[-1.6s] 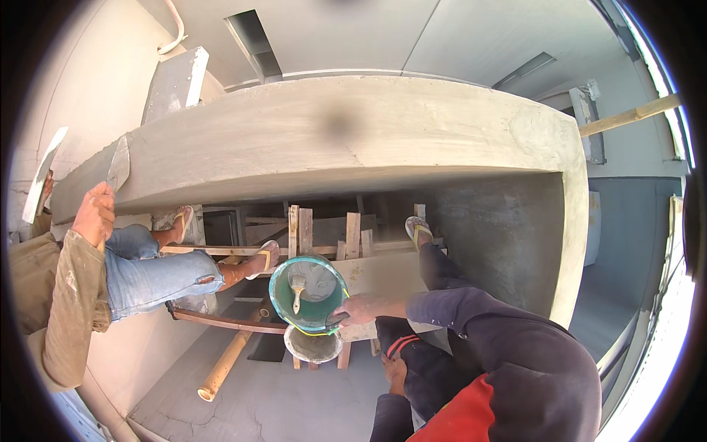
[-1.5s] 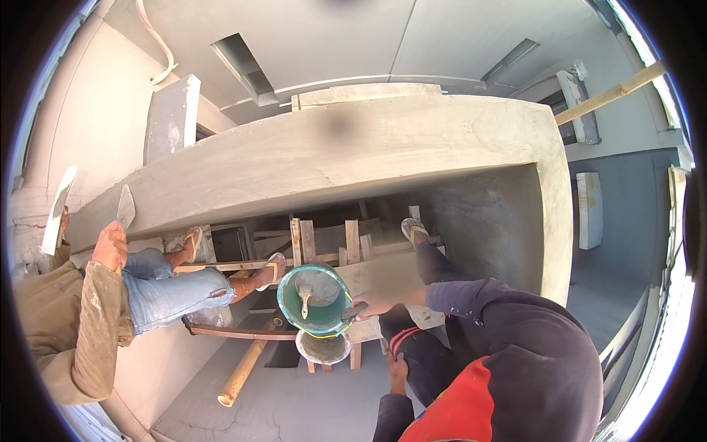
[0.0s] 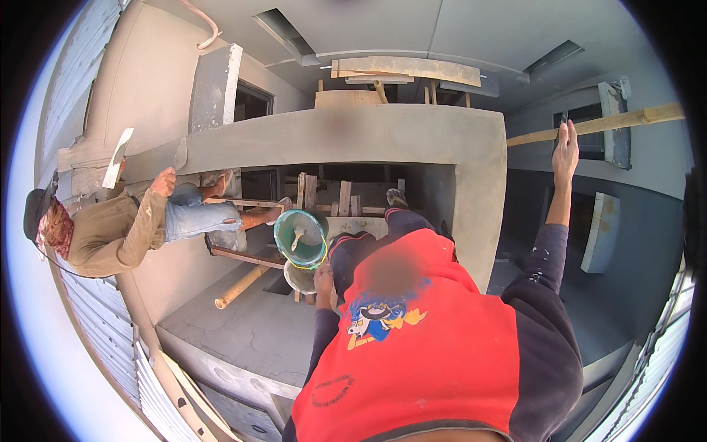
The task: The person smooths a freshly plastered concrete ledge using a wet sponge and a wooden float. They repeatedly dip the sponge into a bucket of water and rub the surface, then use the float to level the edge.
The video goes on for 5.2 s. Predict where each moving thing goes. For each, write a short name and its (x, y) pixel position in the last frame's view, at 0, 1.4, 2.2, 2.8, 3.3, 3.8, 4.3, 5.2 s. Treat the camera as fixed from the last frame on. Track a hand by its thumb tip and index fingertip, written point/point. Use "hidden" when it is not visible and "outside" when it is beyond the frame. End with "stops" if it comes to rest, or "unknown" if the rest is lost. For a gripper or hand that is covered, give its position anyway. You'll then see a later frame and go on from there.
dark grey rectangular sponge: (561, 126) (409, 111) (364, 121) (406, 131) (405, 192) (402, 184) (412, 179) (404, 136)
left hand: (327, 264)/(327, 263) (307, 295)/(305, 294) (314, 288)/(314, 285) (311, 278)/(310, 274) (315, 263)/(314, 259) (327, 247)/(325, 242) (336, 259)/(337, 258) (336, 268)/(336, 268)
right hand: (563, 124)/(568, 122) (401, 119)/(410, 103) (359, 134)/(362, 116) (389, 149)/(396, 131) (414, 182)/(406, 176) (419, 168)/(392, 171) (420, 165)/(407, 169) (402, 152)/(402, 131)

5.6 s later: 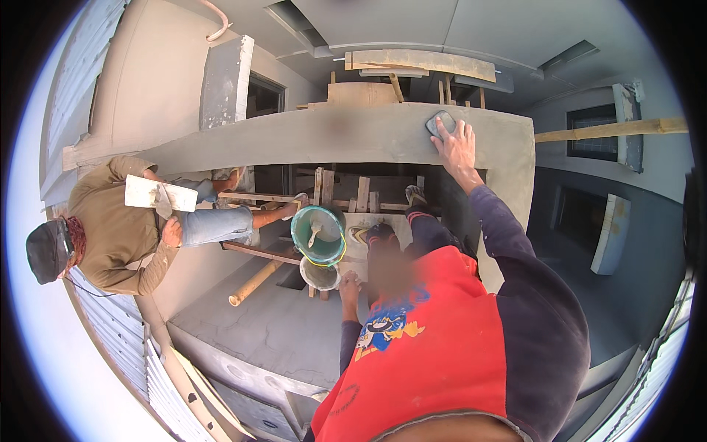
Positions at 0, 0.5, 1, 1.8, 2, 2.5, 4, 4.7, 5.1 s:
dark grey rectangular sponge: (441, 125) (410, 156) (439, 124) (416, 203) (428, 188) (414, 207) (391, 213) (391, 209) (404, 203)
left hand: (353, 272)/(351, 270) (354, 270)/(352, 267) (351, 266)/(351, 264) (362, 263)/(360, 260) (366, 263)/(364, 261) (366, 264)/(365, 264) (374, 263)/(374, 262) stops
right hand: (428, 140)/(431, 118) (412, 168)/(408, 147) (434, 137)/(436, 117) (416, 217)/(414, 197) (430, 179)/(426, 169) (411, 198)/(404, 194) (396, 219)/(391, 202) (394, 216)/(389, 198) (407, 210)/(402, 191)

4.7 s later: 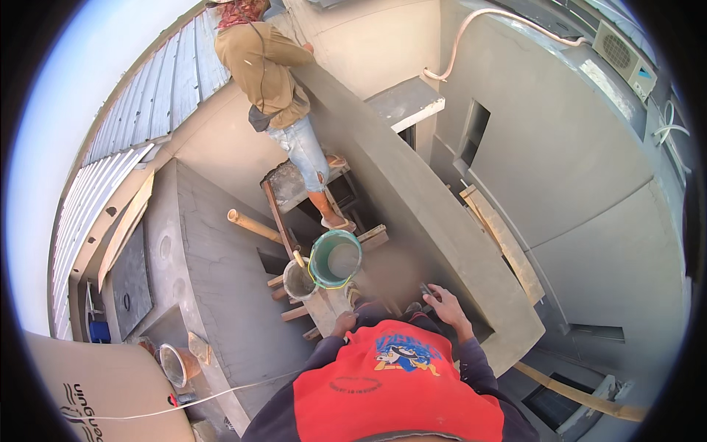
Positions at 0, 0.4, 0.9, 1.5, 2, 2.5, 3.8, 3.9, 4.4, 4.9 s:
dark grey rectangular sponge: (428, 292) (437, 297) (436, 296) (435, 295) hidden hidden (316, 276) (314, 273) (328, 256) (335, 258)
left hand: (359, 314)/(358, 316) (362, 314)/(361, 317) (360, 314)/(359, 315) (358, 313)/(357, 314) (345, 309)/(346, 310) (313, 272)/(307, 272) (302, 316)/(304, 317) (299, 319)/(300, 319) (296, 319)/(298, 321) (345, 339)/(329, 341)

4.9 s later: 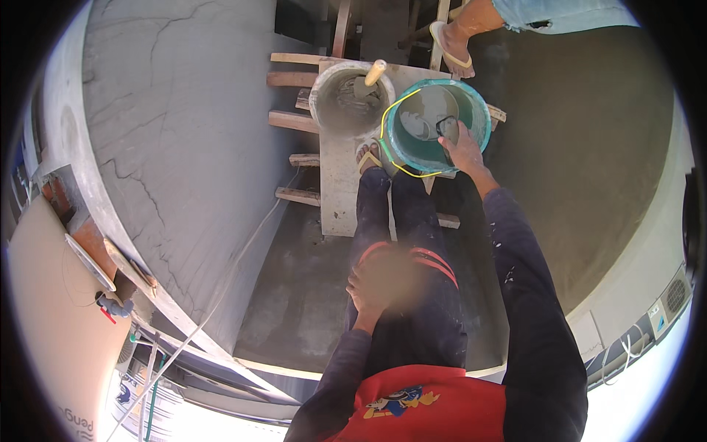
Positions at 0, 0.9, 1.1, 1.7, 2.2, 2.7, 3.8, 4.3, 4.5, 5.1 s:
dark grey rectangular sponge: (449, 130) (439, 106) (438, 109) (435, 131) (464, 175) (507, 259) (415, 328) (442, 335) (451, 330) (566, 325)
left hand: (391, 280)/(363, 259) (394, 255)/(365, 241) (393, 254)/(364, 242) (390, 254)/(361, 238) (350, 245)/(344, 232) (289, 170)/(286, 156) (377, 155)/(370, 139) (331, 168)/(328, 150) (316, 174)/(317, 153) (322, 150)/(314, 136)
right hand: (440, 139)/(462, 121) (434, 112)/(447, 100) (433, 117)/(447, 104) (429, 143)/(438, 131) (479, 196)/(478, 179) (504, 280)/(502, 252) (421, 333)/(416, 323) (448, 340)/(440, 331) (454, 338)/(443, 325) (566, 327)/(566, 326)

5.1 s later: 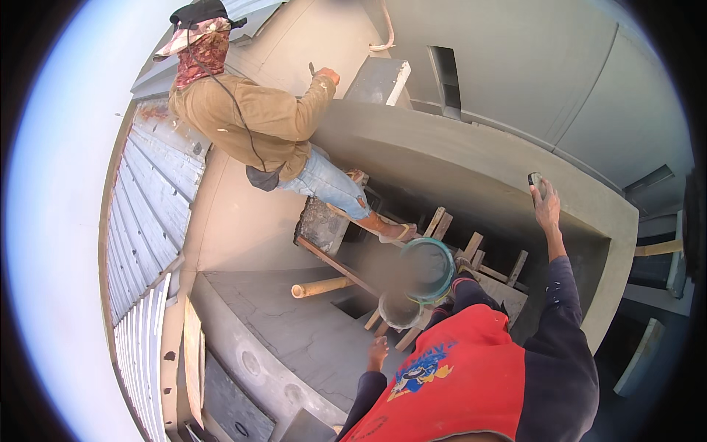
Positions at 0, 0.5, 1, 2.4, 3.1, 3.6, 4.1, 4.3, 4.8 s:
dark grey rectangular sponge: (537, 183) (535, 170) (494, 163) (508, 171) (503, 235) (486, 246) (462, 261) (480, 264) (545, 307)
left hand: (383, 337)/(383, 337) (377, 347)/(375, 343) (369, 329)/(368, 327) (390, 302)/(387, 299) (426, 250)/(424, 243) (468, 228)/(464, 214) (435, 227)/(437, 222) (421, 242)/(424, 235) (416, 341)/(415, 332)
right hand: (533, 187)/(543, 178) (528, 174)/(540, 163) (488, 174)/(495, 158) (504, 183)/(507, 166) (522, 224)/(497, 221) (508, 228)/(477, 226) (481, 244)/(459, 245) (502, 252)/(480, 246) (567, 306)/(549, 290)

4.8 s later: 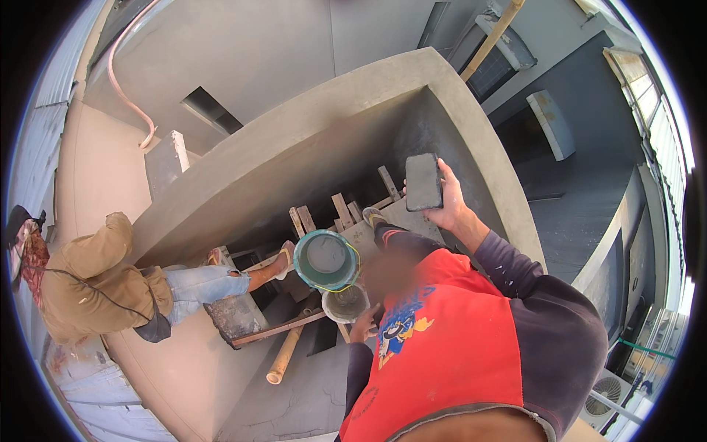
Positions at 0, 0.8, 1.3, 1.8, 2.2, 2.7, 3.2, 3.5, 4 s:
dark grey rectangular sponge: (423, 182) (363, 82) (355, 87) (316, 103) (311, 106) (326, 124) (379, 89) (361, 105) (386, 94)
left hand: (379, 310)/(372, 306) (403, 259)/(386, 274) (426, 249)/(402, 274) (417, 253)/(396, 275) (413, 255)/(393, 277) (412, 259)/(391, 280) (413, 259)/(392, 279) (413, 262)/(391, 283) (410, 257)/(389, 277)
right hand: (439, 161)/(411, 169) (364, 89)/(360, 77) (358, 97)/(349, 87) (321, 112)/(312, 103) (316, 115)/(307, 106) (335, 135)/(321, 126) (383, 100)/(373, 88) (369, 115)/(358, 105) (391, 104)/(381, 93)

